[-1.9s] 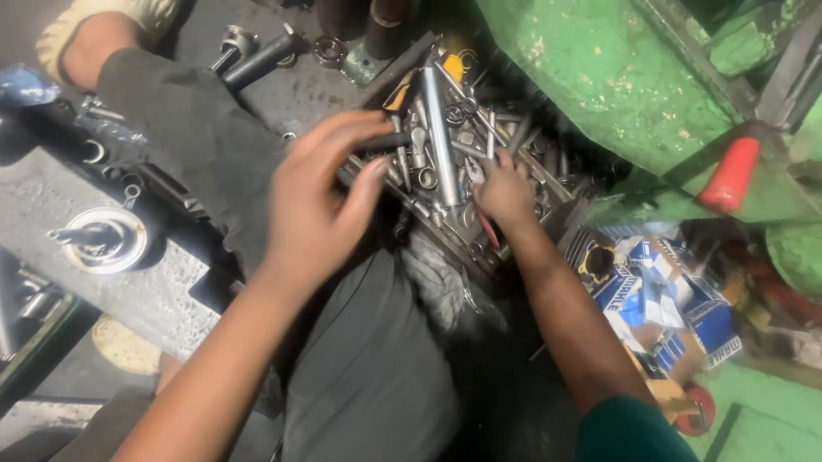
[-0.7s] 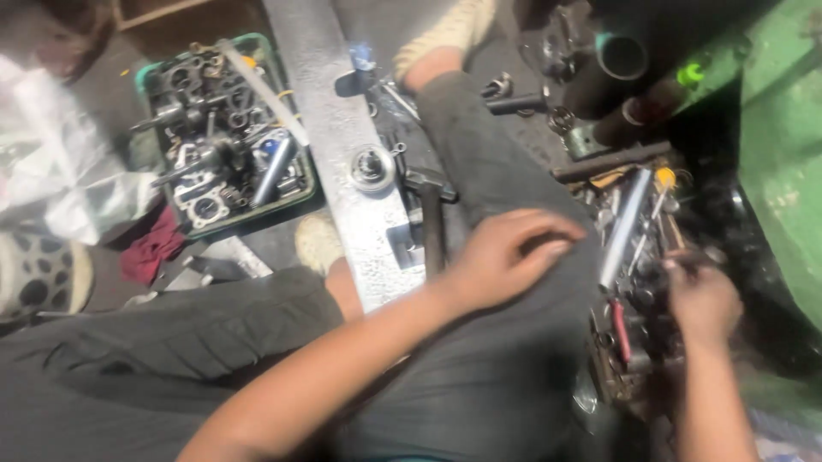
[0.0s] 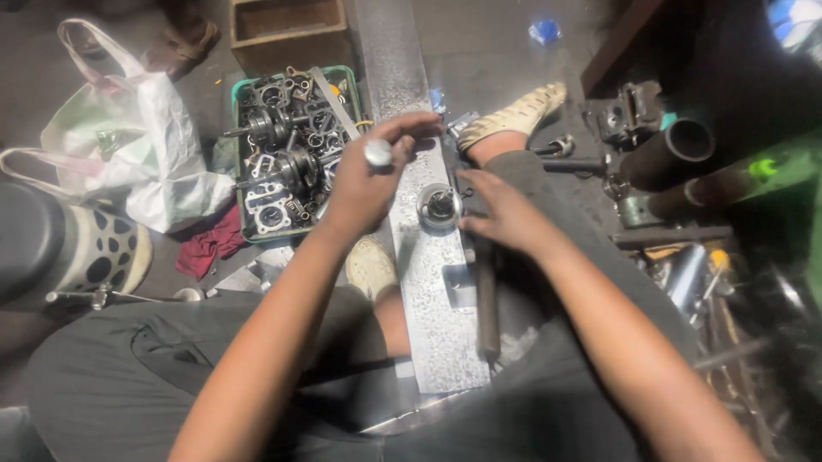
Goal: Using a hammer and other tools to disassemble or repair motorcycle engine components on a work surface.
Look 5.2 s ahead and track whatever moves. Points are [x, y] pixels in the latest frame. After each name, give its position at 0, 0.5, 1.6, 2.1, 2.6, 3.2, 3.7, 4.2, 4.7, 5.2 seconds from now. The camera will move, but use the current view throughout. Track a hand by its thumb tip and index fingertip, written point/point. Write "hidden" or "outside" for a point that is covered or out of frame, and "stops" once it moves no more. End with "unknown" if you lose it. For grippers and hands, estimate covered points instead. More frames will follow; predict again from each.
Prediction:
steel hammer with dark handle: [484, 263] [484, 263] [529, 278] [506, 186] [582, 294] [496, 227] [504, 262] [466, 299] [460, 301] [460, 304]
steel punch rod: [378, 157] [410, 161] [431, 182] [440, 198] [436, 179] [454, 181] [445, 171] [431, 172] stops
left hand: [413, 140]/[437, 117] [444, 151]/[461, 135] [450, 203]/[458, 205] [442, 214]/[459, 210] [453, 203]/[462, 206] [450, 199]/[458, 193] [457, 180]/[463, 180] [450, 180]/[454, 182] stops
right hand: [461, 222]/[461, 173] [441, 229]/[432, 196] [514, 247]/[514, 238] [485, 202]/[510, 202] [566, 318]/[566, 300] [478, 267]/[509, 256] [489, 291]/[498, 248] [456, 323]/[459, 315] [449, 318]/[454, 318] [454, 308]/[455, 317]

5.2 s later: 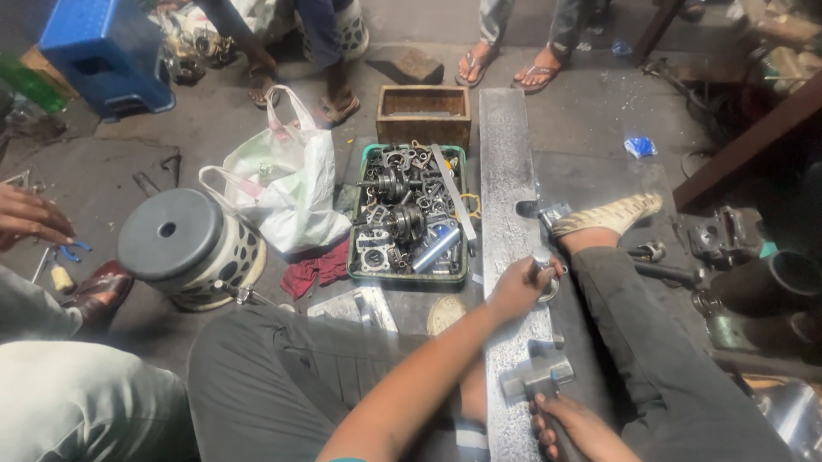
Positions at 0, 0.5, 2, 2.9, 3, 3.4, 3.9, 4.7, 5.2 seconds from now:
steel hammer with dark handle: [543, 398] [561, 401] [596, 264] [553, 324] [553, 332] [530, 387] [529, 383] [524, 377] [524, 384]
steel punch rod: [538, 264] [537, 267] [548, 269] [547, 246] [547, 244] [451, 238] [462, 218] [532, 255] [529, 259]
left hand: [554, 272]/[559, 273] [542, 264]/[557, 267] [560, 276]/[561, 273] [553, 273]/[559, 268] [553, 270]/[560, 265] [463, 240]/[459, 236] [482, 221]/[481, 228] [553, 263]/[566, 259] [553, 261]/[569, 259]
right hand: [537, 401]/[536, 411] [551, 402]/[554, 406] [592, 293]/[612, 281] [553, 354]/[554, 322] [562, 348]/[548, 340] [532, 404]/[533, 415] [526, 397]/[531, 409] [520, 392]/[523, 403] [521, 395]/[524, 403]

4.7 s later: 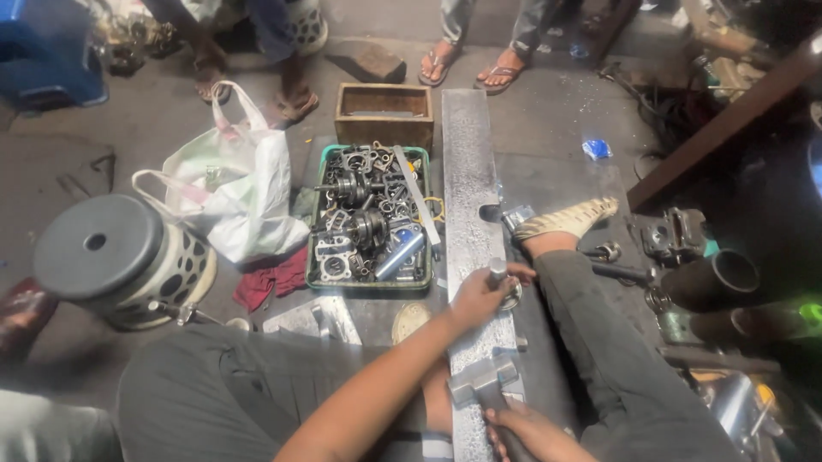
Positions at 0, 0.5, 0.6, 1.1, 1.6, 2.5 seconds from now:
steel hammer with dark handle: [492, 399] [493, 408] [496, 408] [560, 386] [550, 312] [643, 348]
steel punch rod: [496, 273] [492, 279] [497, 281] [500, 276] [511, 294] [508, 284]
left hand: [517, 281]/[530, 276] [517, 281]/[533, 278] [518, 287]/[535, 282] [519, 281]/[533, 280] [520, 305]/[528, 296] [523, 304]/[531, 306]
right hand: [489, 416]/[493, 426] [490, 420]/[494, 428] [491, 418]/[494, 424] [560, 415]/[548, 384] [541, 337]/[568, 326] [601, 395]/[608, 372]

